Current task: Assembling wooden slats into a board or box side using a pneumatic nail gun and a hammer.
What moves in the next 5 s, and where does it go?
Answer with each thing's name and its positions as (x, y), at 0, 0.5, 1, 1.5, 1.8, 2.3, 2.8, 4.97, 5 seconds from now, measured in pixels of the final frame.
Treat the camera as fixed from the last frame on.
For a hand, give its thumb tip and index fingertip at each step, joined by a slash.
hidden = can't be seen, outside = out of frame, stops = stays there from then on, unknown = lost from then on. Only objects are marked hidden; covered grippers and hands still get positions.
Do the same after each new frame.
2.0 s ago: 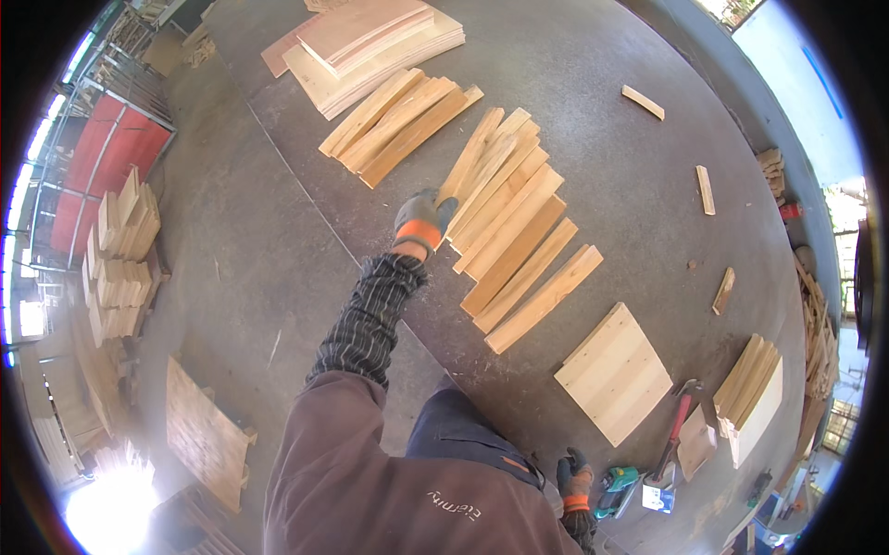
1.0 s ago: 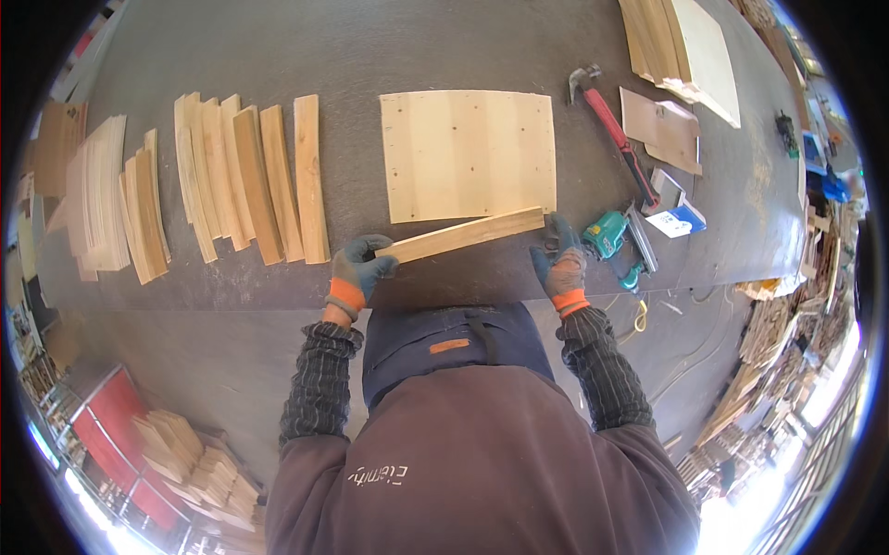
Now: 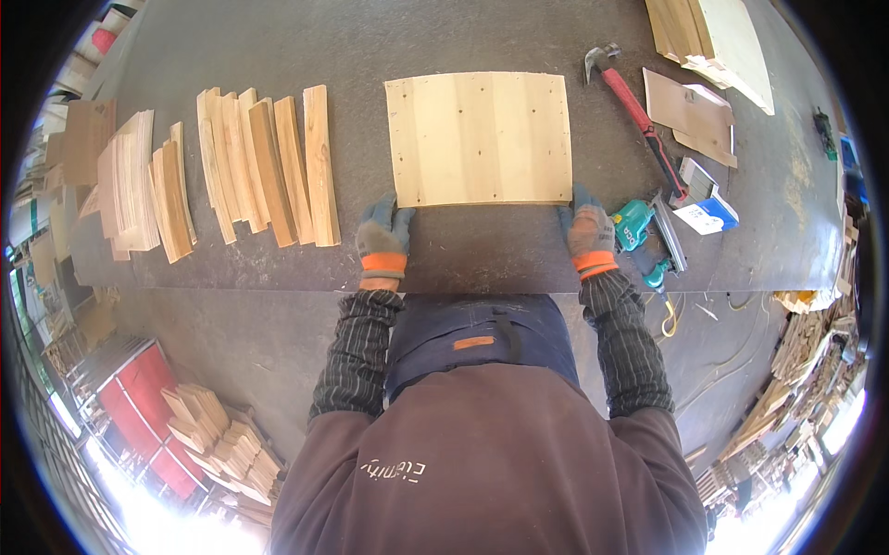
striped knotty plywood panel: (479, 139) (482, 127) (478, 128) (476, 129) (478, 126) stops
teal pneumatic nail gun: (645, 236) (645, 236) (645, 236) (645, 236) (645, 236) (645, 236) (640, 236) (459, 209) (459, 209)
left hand: (412, 208)/(400, 193) (405, 194)/(395, 184) (407, 197)/(397, 185) (407, 198)/(395, 189) (406, 196)/(396, 185) (515, 201)/(520, 165) (517, 197)/(524, 170) (413, 199)/(418, 170) (413, 200)/(418, 171)
right hand: (567, 208)/(577, 198) (580, 201)/(581, 201) (578, 202)/(579, 203) (564, 193)/(571, 192) (560, 184)/(572, 188) (547, 184)/(557, 188) (627, 255)/(654, 231) (456, 232)/(452, 227) (456, 232)/(452, 226)

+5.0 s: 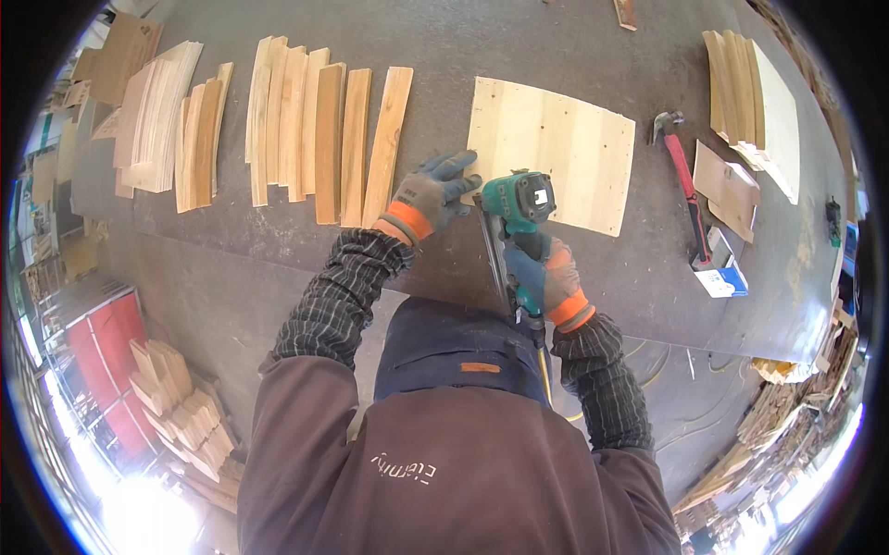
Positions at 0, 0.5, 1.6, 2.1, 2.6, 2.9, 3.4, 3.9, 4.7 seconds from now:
striped knotty plywood panel: (553, 153) (553, 153) (553, 153) (553, 153) (540, 156) (585, 216) (792, 129) (779, 121) (779, 121)
teal pneumatic nail gun: (517, 229) (561, 244) (647, 279) (667, 280) stops
left hand: (466, 209)/(480, 182) (464, 208)/(478, 182) (458, 210)/(474, 184) (451, 220)/(463, 194) (460, 192)/(438, 183) (481, 222)/(476, 212) (467, 283)/(467, 277) (326, 289)/(307, 292) (152, 147)/(158, 158)
right hand: (515, 252)/(510, 245) (556, 262)/(550, 251) (640, 293)/(638, 276) (661, 294)/(683, 273) (582, 201)/(608, 195) (644, 255)/(626, 254) (795, 187)/(779, 175) (682, 204)/(670, 203) (537, 306)/(539, 319)

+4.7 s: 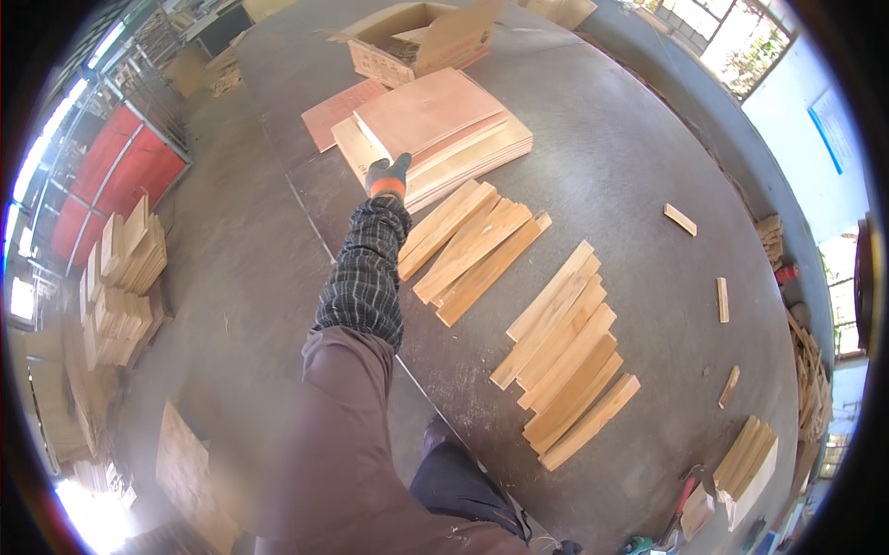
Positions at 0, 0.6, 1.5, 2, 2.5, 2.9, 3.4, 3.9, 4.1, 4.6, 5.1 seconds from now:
yellow two-tone plywood panel: hidden hidden hidden (652, 482) (634, 466) (633, 455) (636, 451) (645, 459) (602, 485) (606, 476) (631, 473)
pale plywood panel with pinkish back: (428, 114) (423, 114) (652, 434) hidden hidden hidden hidden (674, 401) stops
tan wooden slat: (590, 422) (590, 422) (590, 422) (590, 422) (590, 422) (590, 422) (590, 422) (590, 422) (590, 422) (603, 406) (589, 495)
left hand: (413, 154)/(396, 162) (403, 154)/(398, 161) (554, 446)/(553, 439) (605, 491)/(602, 476) (596, 470)/(595, 455) (602, 464)/(605, 445) (616, 450)/(611, 429) (611, 459)/(611, 439) (571, 485)/(571, 469) (564, 438)/(570, 414) (571, 486)/(590, 474)
right hand: (568, 539)/(560, 545) (581, 528)/(570, 539) (586, 472)/(618, 447) (648, 509)/(649, 501) (620, 500)/(610, 496) (625, 498)/(632, 496) (627, 492)/(628, 492) (634, 507)/(636, 504) (603, 525)/(603, 523) (622, 525)/(621, 520) (635, 528)/(634, 524)

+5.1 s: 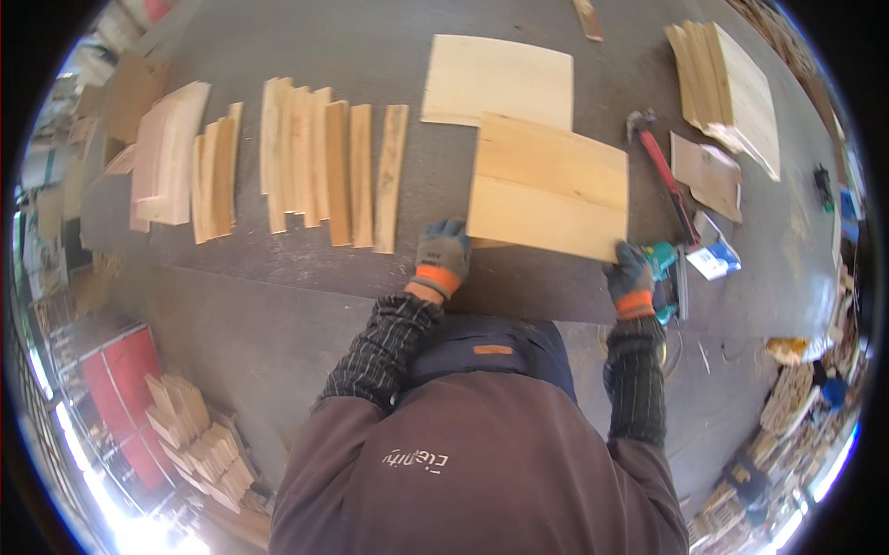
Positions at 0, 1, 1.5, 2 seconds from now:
yellow two-tone plywood panel: (550, 186) (518, 178) stops
left hand: (466, 250)/(471, 223) (451, 231)/(439, 210) (449, 230)/(441, 210) (450, 231)/(451, 218)
right hand: (624, 244)/(621, 240) (589, 244)/(589, 225) (589, 251)/(589, 232) (586, 239)/(588, 236)

